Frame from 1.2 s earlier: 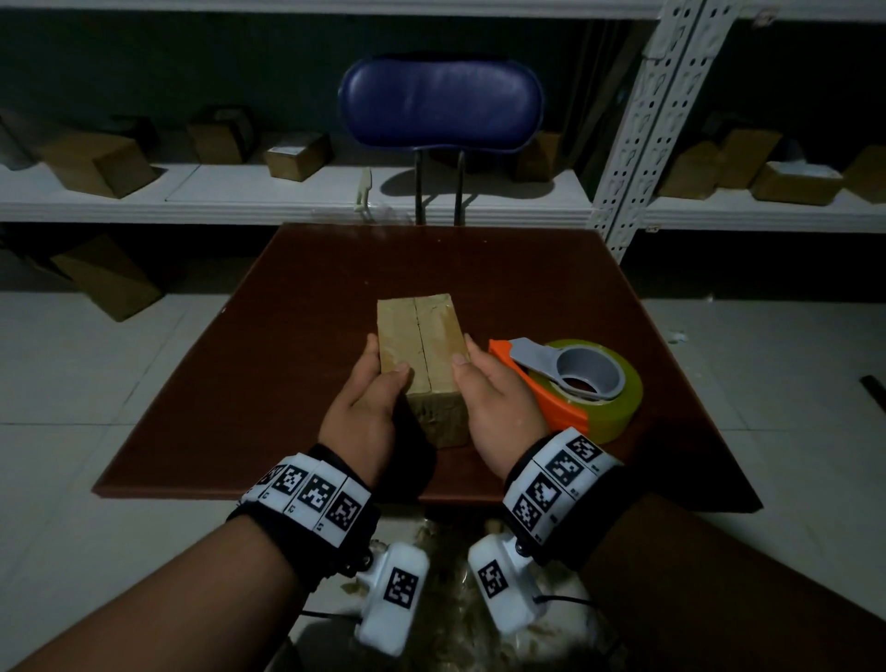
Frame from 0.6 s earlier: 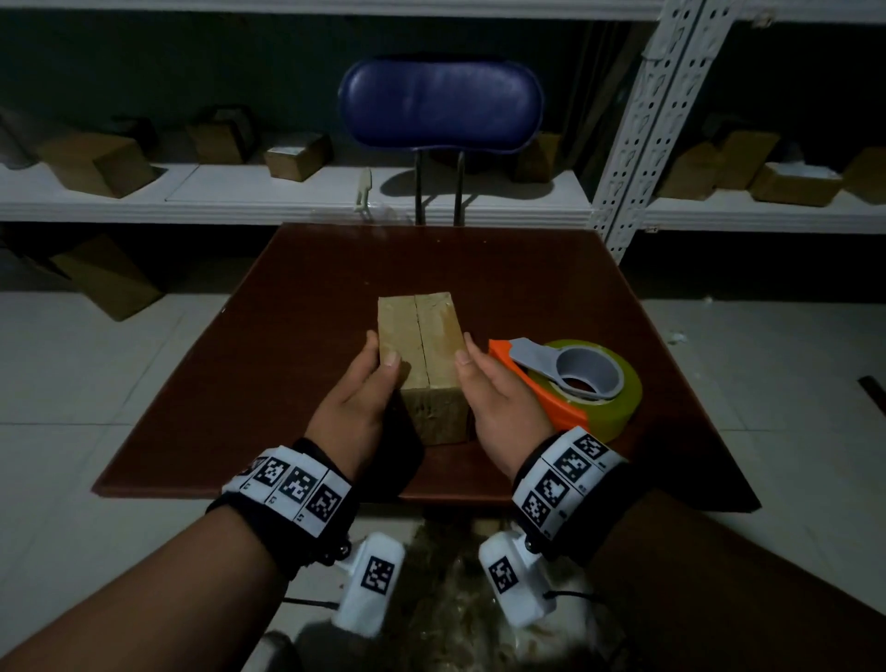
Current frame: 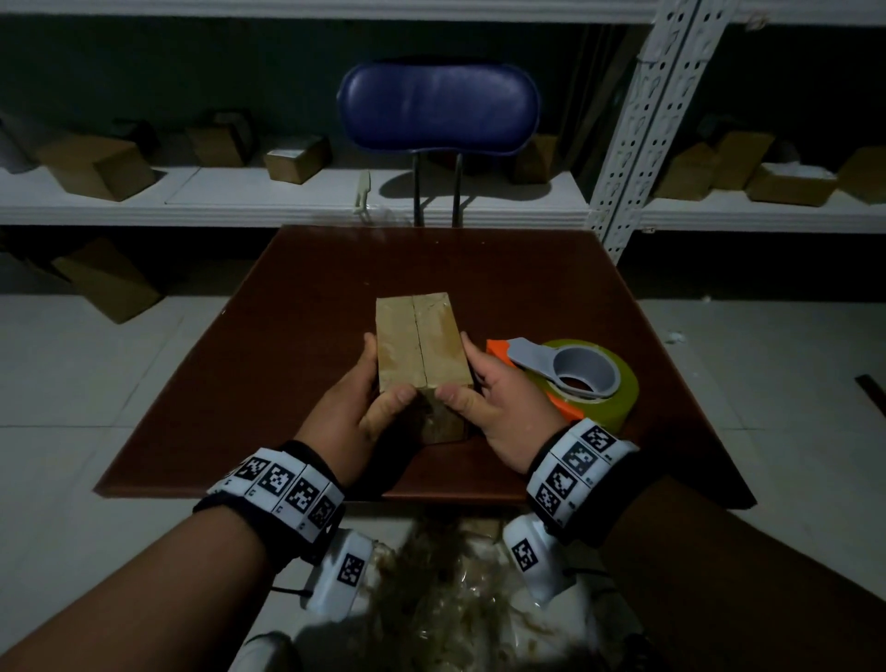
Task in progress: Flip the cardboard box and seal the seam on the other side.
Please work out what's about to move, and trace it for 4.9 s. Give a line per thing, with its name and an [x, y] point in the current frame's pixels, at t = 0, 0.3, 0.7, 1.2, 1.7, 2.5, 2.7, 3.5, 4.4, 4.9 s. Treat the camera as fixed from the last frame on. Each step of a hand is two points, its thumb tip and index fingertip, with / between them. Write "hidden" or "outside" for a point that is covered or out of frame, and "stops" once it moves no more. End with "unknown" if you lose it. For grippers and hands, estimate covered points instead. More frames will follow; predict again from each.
small brown cardboard box: [422, 362] [422, 361] [422, 360] [422, 361] [420, 362] [403, 372] [397, 363] [384, 311] stops
orange tape dispenser with yellowish tape roll: [573, 382] [573, 382] [573, 382] [573, 382] [573, 382] [573, 382] [573, 382] [573, 382] [573, 382] [593, 386]
left hand: [412, 380]/[383, 320] [411, 381]/[384, 320] [408, 379]/[386, 322] [416, 366]/[406, 334] [403, 364]/[408, 331] [333, 325]/[330, 360] [325, 328]/[329, 353] [320, 312]/[330, 319] [469, 331]/[492, 381] [549, 348]/[557, 378]
right hand: [428, 379]/[447, 322] [429, 392]/[450, 322] [425, 402]/[454, 322] [437, 360]/[429, 332] [455, 345]/[447, 329] [459, 346]/[457, 328] [451, 351]/[460, 333] [445, 289]/[434, 295] [652, 312]/[643, 333] [607, 376]/[628, 373]

